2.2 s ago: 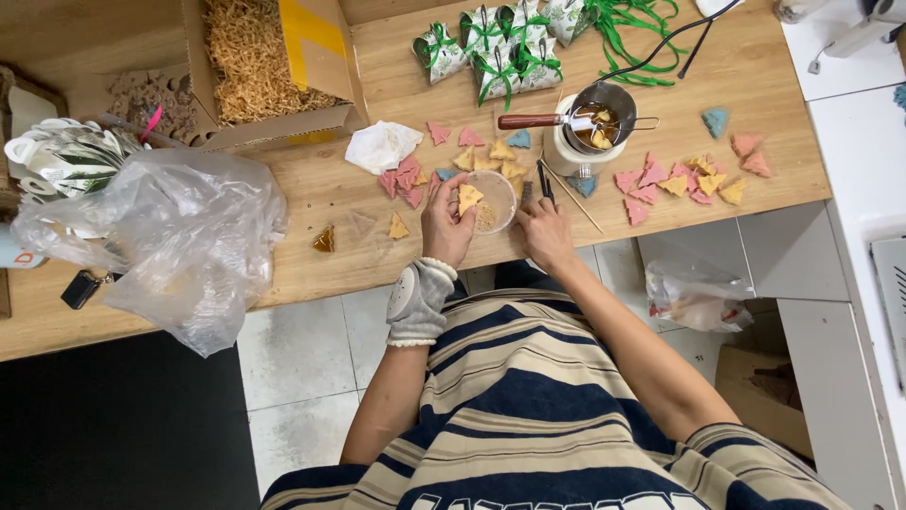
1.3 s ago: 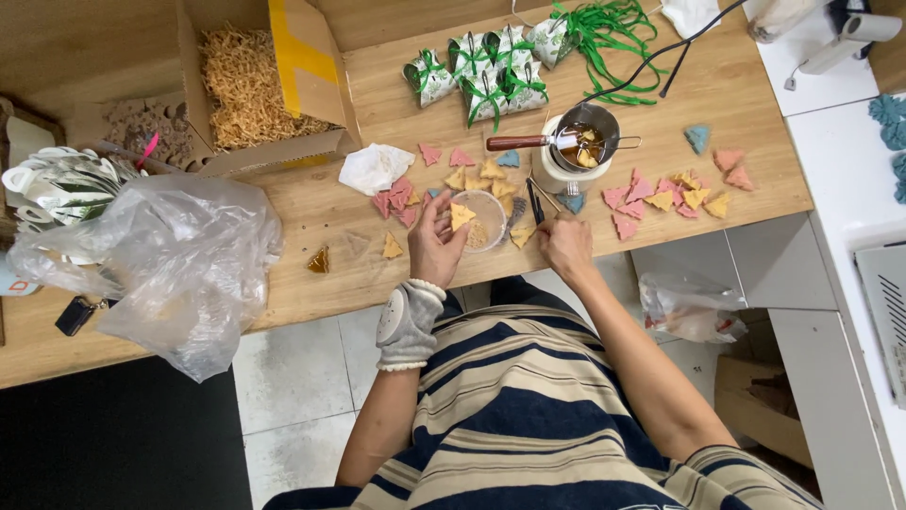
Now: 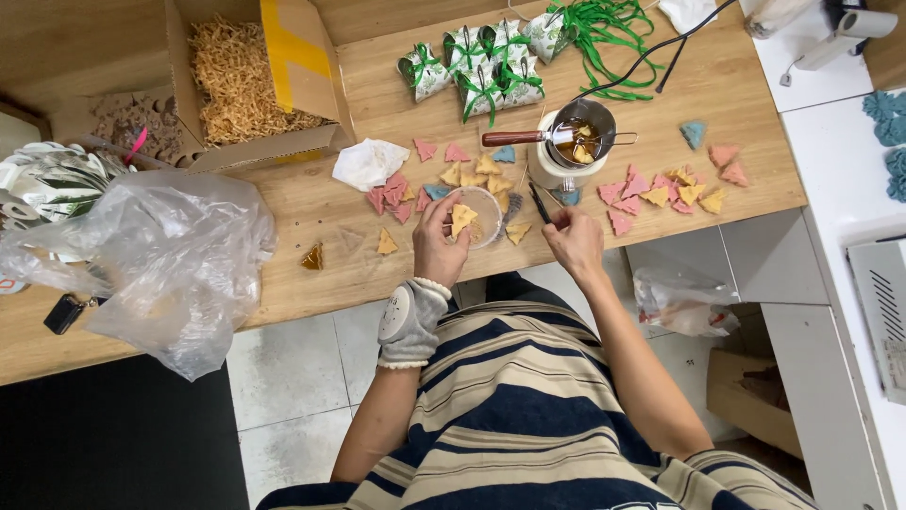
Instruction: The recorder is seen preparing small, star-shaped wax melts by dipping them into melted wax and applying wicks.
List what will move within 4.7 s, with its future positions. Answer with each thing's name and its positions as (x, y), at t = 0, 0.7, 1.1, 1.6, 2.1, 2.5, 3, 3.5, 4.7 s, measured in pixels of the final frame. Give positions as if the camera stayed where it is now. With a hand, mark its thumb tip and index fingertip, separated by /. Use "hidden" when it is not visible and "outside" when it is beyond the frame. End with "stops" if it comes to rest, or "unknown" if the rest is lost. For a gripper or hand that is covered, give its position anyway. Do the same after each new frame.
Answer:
thin black brush: (546, 217) (559, 190) (545, 192) (519, 199) (508, 210) (506, 217) (519, 202) (532, 205) (518, 219)
left hand: (468, 230)/(459, 194) (473, 228)/(458, 182) (473, 229)/(461, 181) (470, 228)/(464, 179) (470, 233)/(468, 177) (473, 232)/(468, 175) (476, 230)/(477, 199) (469, 230)/(465, 194) (461, 224)/(454, 197)
right hand: (551, 226)/(558, 223) (555, 191)/(541, 187) (530, 189)/(517, 189) (509, 198)/(496, 196) (493, 214)/(487, 207) (493, 223)/(483, 217) (505, 207)/(498, 203) (518, 205)/(510, 200) (507, 224)/(498, 219)

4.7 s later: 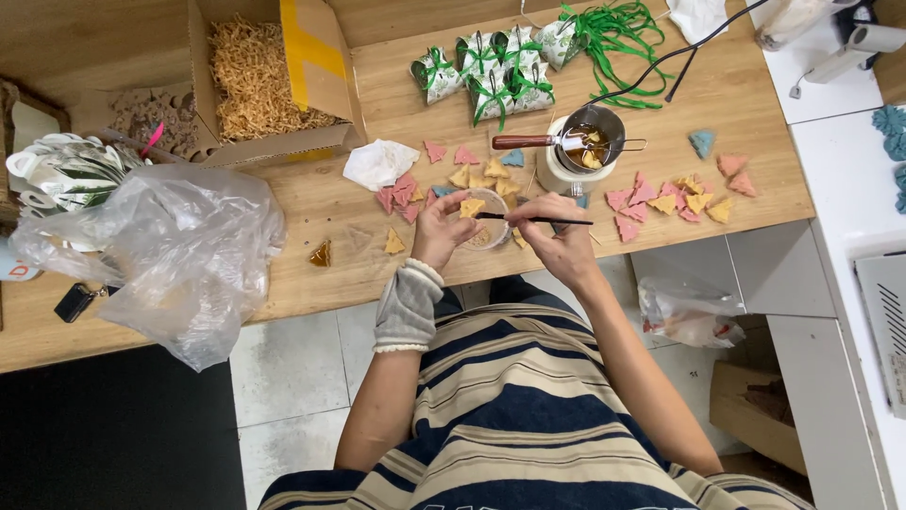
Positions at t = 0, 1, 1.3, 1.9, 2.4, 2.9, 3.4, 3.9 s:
left hand: (474, 223)/(468, 196) (470, 220)/(469, 196) (472, 220)/(468, 194) (472, 220)/(469, 192) (474, 224)/(468, 192) (471, 220)/(466, 192) (474, 226)/(473, 192) (485, 226)/(477, 178)
right hand: (522, 223)/(514, 218) (516, 231)/(504, 225) (513, 234)/(503, 231) (516, 237)/(506, 235) (524, 222)/(517, 222) (511, 230)/(503, 223) (531, 211)/(522, 207) (512, 216)/(506, 210)

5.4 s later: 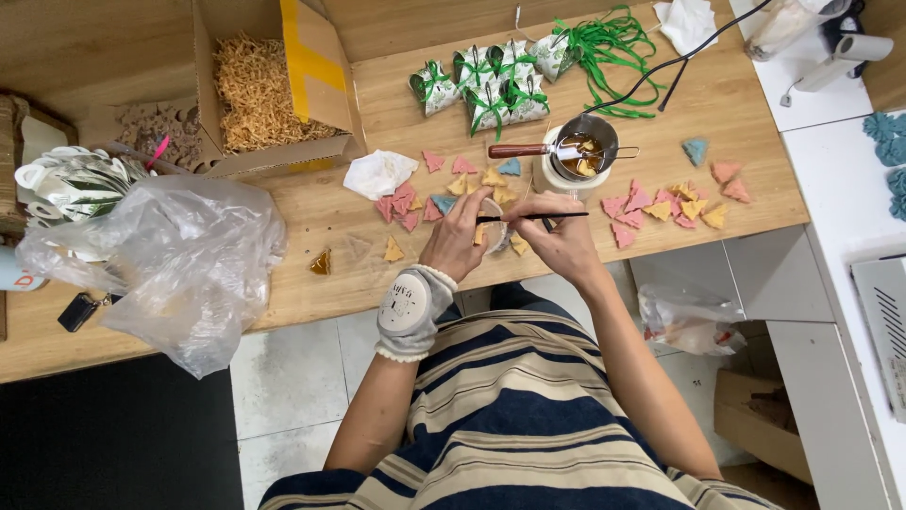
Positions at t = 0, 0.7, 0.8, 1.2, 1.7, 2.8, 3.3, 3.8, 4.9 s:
yellow tree-shaped wax melt: (480, 234) (469, 219) (470, 218) (460, 214) (470, 213) (469, 209) (470, 202) (469, 210) (464, 220)
thin black brush: (532, 217) (548, 208) (539, 211) (516, 224) (536, 214) (524, 230) (513, 218) (553, 210) (526, 197)
left hand: (486, 236)/(488, 188) (476, 227)/(479, 190) (472, 226)/(475, 187) (453, 212)/(454, 177) (461, 213)/(469, 184) (459, 207)/(473, 182) (472, 229)/(476, 178) (470, 230)/(477, 182) (463, 235)/(469, 194)
right hand: (518, 218)/(509, 214) (534, 211)/(530, 206) (528, 212)/(522, 207) (505, 230)/(497, 224) (520, 211)/(519, 211) (505, 232)/(503, 232) (500, 224)/(496, 216) (536, 212)/(530, 208) (513, 197)/(508, 190)

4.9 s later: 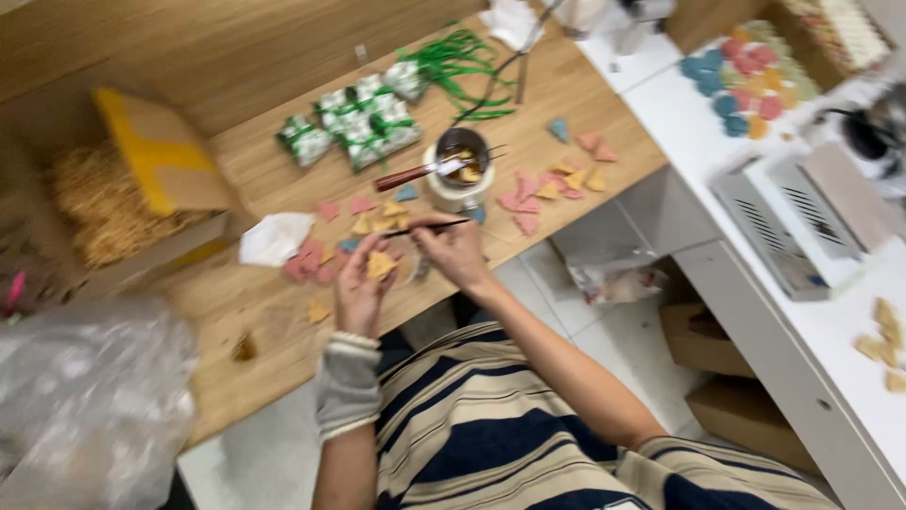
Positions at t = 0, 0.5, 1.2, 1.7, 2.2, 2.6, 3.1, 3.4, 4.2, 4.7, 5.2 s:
yellow tree-shaped wax melt: (379, 264) (389, 265) (373, 266) (372, 273) (383, 273) (374, 234) hidden hidden hidden hidden hidden
thin black brush: (429, 227) (437, 238) (463, 235) (497, 242) (542, 139) (521, 150) (513, 178) (529, 154) (545, 139) (504, 187) (501, 206)
wooden-handled metal spatula: (415, 174) (415, 174) (415, 174) (415, 174) (415, 174) (415, 174) (434, 183) stops
small steel melting pot: (462, 156) (462, 156) (462, 156) (462, 156) (462, 156) (481, 166) stops
left hand: (383, 279)/(377, 237) (392, 282)/(388, 239) (376, 284)/(371, 241) (377, 292)/(368, 250) (383, 271)/(380, 244) (392, 220)/(392, 209) (409, 198)/(400, 190) stops
right hand: (417, 230)/(410, 224) (425, 241)/(419, 238) (449, 234)/(443, 233) (492, 199)/(489, 203) (511, 142)/(520, 147) (510, 150)/(515, 148) (516, 170)/(514, 173) (519, 165)/(524, 170) (521, 158)/(526, 166) (508, 182)/(510, 184) (508, 193)/(506, 193)

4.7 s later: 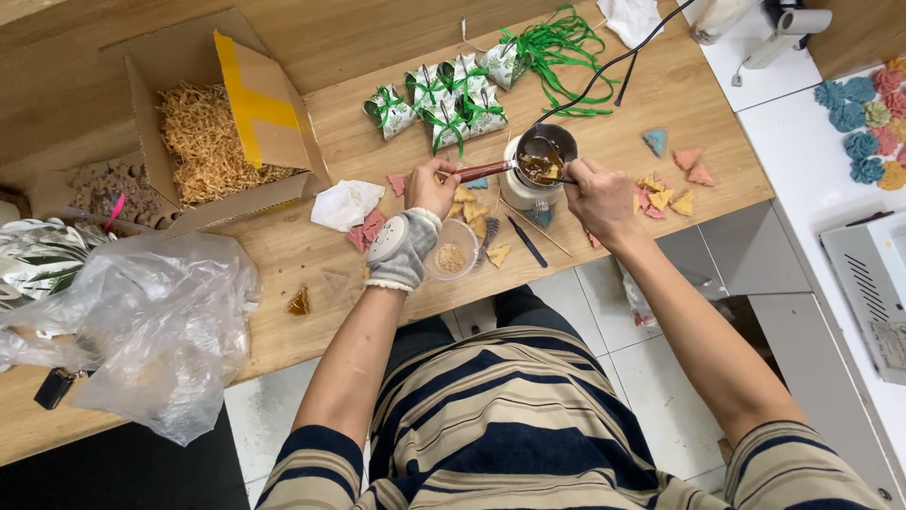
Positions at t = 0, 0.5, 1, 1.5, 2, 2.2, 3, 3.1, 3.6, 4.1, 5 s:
thin black brush: (562, 180) (554, 199) (559, 199) (575, 191) (561, 192) (540, 201) (549, 209) (539, 221) (541, 222) (535, 221) (669, 132)
left hand: (458, 176)/(452, 169) (456, 175)/(450, 169) (455, 175)/(450, 169) (456, 176)/(451, 170) (455, 177)/(450, 171) (455, 176)/(450, 171) (456, 177)/(451, 172) (455, 176)/(451, 172) (457, 177)/(451, 171) (457, 177)/(451, 171) (415, 249)/(426, 199)
right hand: (567, 175)/(568, 177) (564, 187)/(562, 186) (568, 189)/(564, 185) (582, 180)/(582, 181) (578, 185)/(580, 187) (559, 190)/(558, 189) (570, 200)/(569, 197) (558, 206)/(558, 205) (559, 205)/(556, 202) (553, 208)/(551, 204) (651, 123)/(623, 141)

